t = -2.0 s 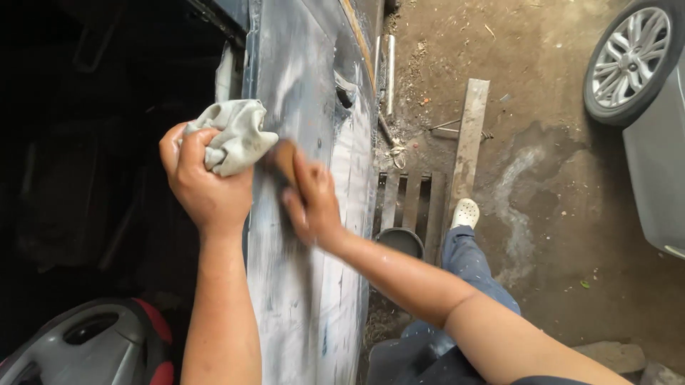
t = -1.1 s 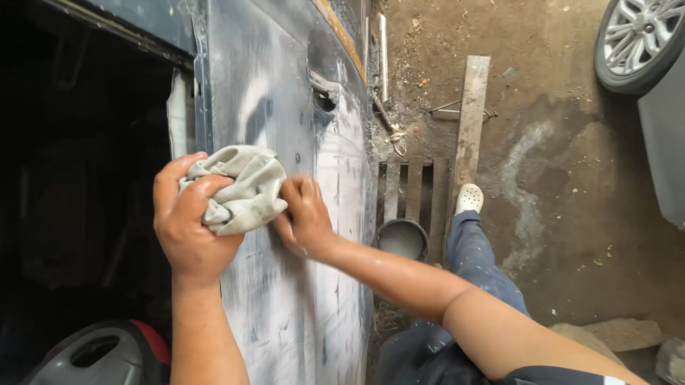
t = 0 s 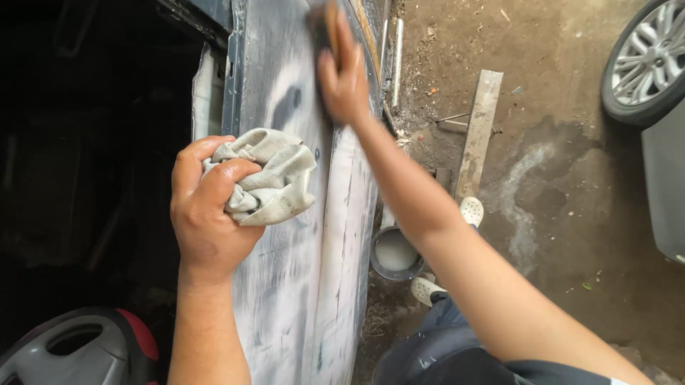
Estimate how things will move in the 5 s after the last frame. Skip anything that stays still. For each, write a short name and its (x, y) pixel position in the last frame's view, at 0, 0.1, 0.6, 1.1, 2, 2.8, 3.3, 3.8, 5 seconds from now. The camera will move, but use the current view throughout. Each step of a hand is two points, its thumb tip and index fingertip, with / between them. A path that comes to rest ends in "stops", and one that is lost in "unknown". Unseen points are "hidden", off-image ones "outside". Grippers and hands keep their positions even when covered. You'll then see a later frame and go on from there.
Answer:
crumpled light gray rag: (268, 176) (267, 172) (267, 184) (266, 178) (217, 130) (210, 118) (179, 107) (193, 112) (217, 120)
wooden sanding block with dark sandpaper: (329, 37) (331, 35) (325, 87) (297, 126) (265, 100) (290, 6) (272, 27) (283, 72) (314, 111)
left hand: (276, 183)/(254, 167) (274, 180)/(252, 167) (274, 190)/(254, 170) (273, 187)/(250, 160) (223, 121)/(183, 104) (218, 126)/(174, 109) (196, 119)/(150, 109) (216, 117)/(164, 108) (234, 126)/(191, 118)
right hand: (318, 79)/(334, 41) (323, 71)/(337, 33) (317, 114)/(324, 81) (297, 149)/(308, 106) (268, 126)/(284, 74) (271, 14)/outside (270, 71)/(285, 24) (279, 106)/(294, 63) (311, 126)/(319, 85)

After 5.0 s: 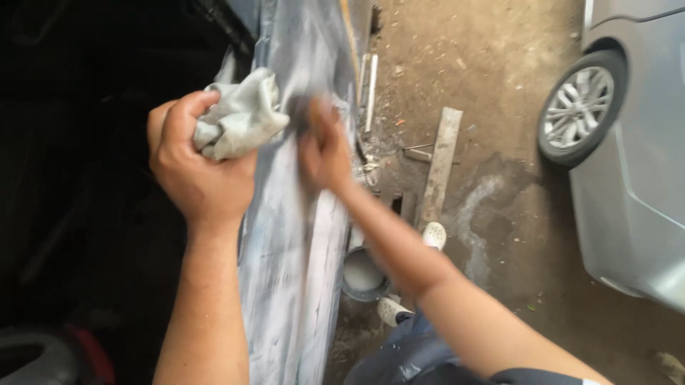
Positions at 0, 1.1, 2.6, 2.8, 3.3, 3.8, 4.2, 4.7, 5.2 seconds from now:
crumpled light gray rag: (243, 115) (240, 116) (242, 117) (233, 112) (219, 109) (210, 101) (210, 111) (214, 102) (285, 138)
wooden sanding block with dark sandpaper: (314, 126) (341, 72) (307, 125) (285, 112) (288, 82) (305, 34) (297, 124) (309, 87) (322, 162)
left hand: (256, 124)/(220, 110) (253, 125)/(219, 107) (255, 120)/(220, 101) (256, 121)/(213, 104) (242, 113)/(192, 98) (225, 110)/(174, 94) (227, 115)/(175, 101) (236, 107)/(183, 94) (272, 138)/(257, 129)
right hand: (309, 139)/(321, 102) (328, 80)/(348, 55) (311, 141)/(324, 107) (289, 123)/(301, 90) (286, 103)/(299, 59) (289, 55)/(303, 11) (290, 124)/(306, 83) (301, 98)/(317, 55) (309, 170)/(326, 129)

